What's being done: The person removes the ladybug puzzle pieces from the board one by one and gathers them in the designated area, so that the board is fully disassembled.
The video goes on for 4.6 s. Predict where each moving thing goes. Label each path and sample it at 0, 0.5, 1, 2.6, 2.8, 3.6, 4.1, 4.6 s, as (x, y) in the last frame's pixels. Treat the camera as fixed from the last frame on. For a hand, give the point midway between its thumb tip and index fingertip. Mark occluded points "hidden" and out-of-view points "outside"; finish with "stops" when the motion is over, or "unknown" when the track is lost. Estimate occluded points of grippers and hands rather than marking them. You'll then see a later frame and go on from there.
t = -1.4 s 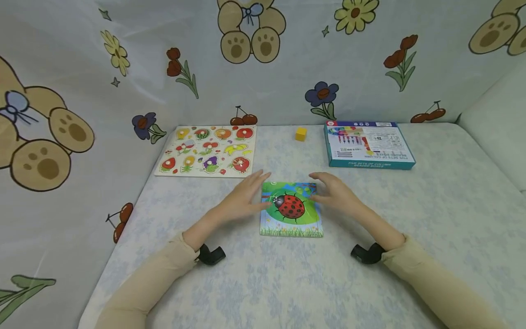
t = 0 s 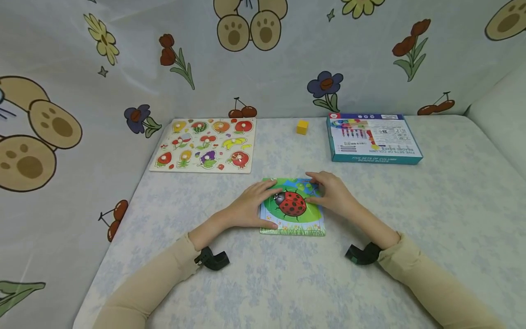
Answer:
blue and green corner puzzle piece: (309, 188) (309, 188) (309, 187) (386, 187) stops
right hand: (310, 187) (308, 186) (307, 188) (386, 167) (340, 172) (302, 187) stops

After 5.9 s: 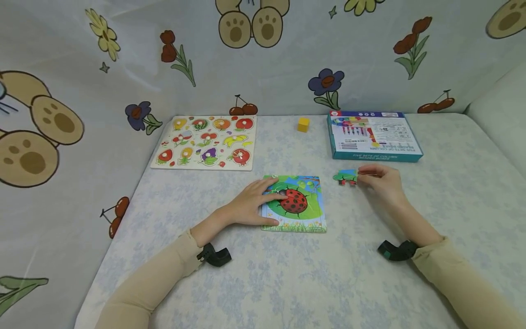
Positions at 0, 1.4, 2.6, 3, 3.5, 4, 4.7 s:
blue-green edge puzzle piece with red tips: (347, 177) (358, 179) stops
green corner puzzle piece with ladybug eye: hidden (275, 185) (328, 178) stops
green edge puzzle piece with red spotted tab: (309, 201) (309, 201) (309, 201) (309, 201) (309, 201) (310, 200) (327, 192)
left hand: (285, 211) (277, 190) (281, 196) (293, 224) (293, 227) (304, 240) (304, 233)
right hand: (362, 171) (282, 180) (333, 175) (318, 199) (316, 198) (317, 197) (338, 186)

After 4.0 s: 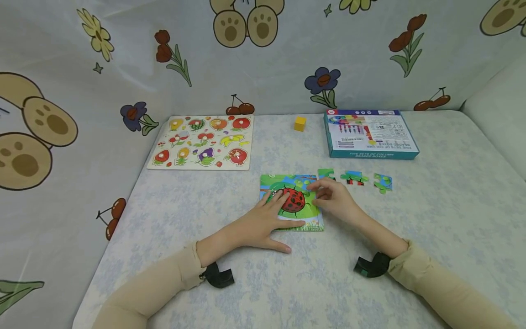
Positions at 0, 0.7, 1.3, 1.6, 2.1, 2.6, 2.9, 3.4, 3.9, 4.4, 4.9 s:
green edge puzzle piece with red spotted tab: (307, 198) (324, 191) (386, 204) stops
red black-spotted puzzle piece: (293, 200) (293, 200) (293, 200) (293, 200) (292, 200) (290, 198) (319, 195) (358, 200) stops
green edge puzzle piece with ladybug head: (275, 200) (275, 200) (275, 200) (275, 200) (275, 200) (275, 200) (275, 200) (275, 200) (275, 200) (273, 198) (314, 188)
left hand: (302, 239) (301, 232) (287, 202) (285, 205) (284, 205) (284, 206) (285, 206) (284, 204) (280, 198) stops
right hand: (314, 196) (335, 185) (396, 194) (354, 187) (294, 199) (298, 191) (326, 188) (366, 190) (301, 196) (279, 194) (317, 185)

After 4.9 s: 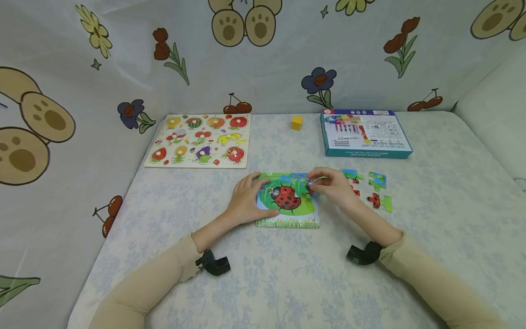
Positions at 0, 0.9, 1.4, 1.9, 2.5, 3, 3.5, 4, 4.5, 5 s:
green edge puzzle piece with ladybug head: (311, 186) (326, 195) stops
light green corner puzzle piece with grass: (306, 215) (306, 215) (307, 214) (336, 211) (385, 230) stops
grass edge puzzle piece with ladybug legs: (288, 216) (288, 216) (288, 216) (288, 216) (288, 216) (288, 216) (288, 215) (328, 214) (357, 226) (356, 224)
left hand: (277, 196) (286, 206) (288, 217) (288, 216) (286, 210) (284, 215) (279, 215) (279, 215) (279, 200) (268, 185)
right hand: (313, 182) (327, 194) (311, 214) (344, 203) (386, 212) (300, 214) (294, 210) (338, 207) (351, 209) (277, 212)

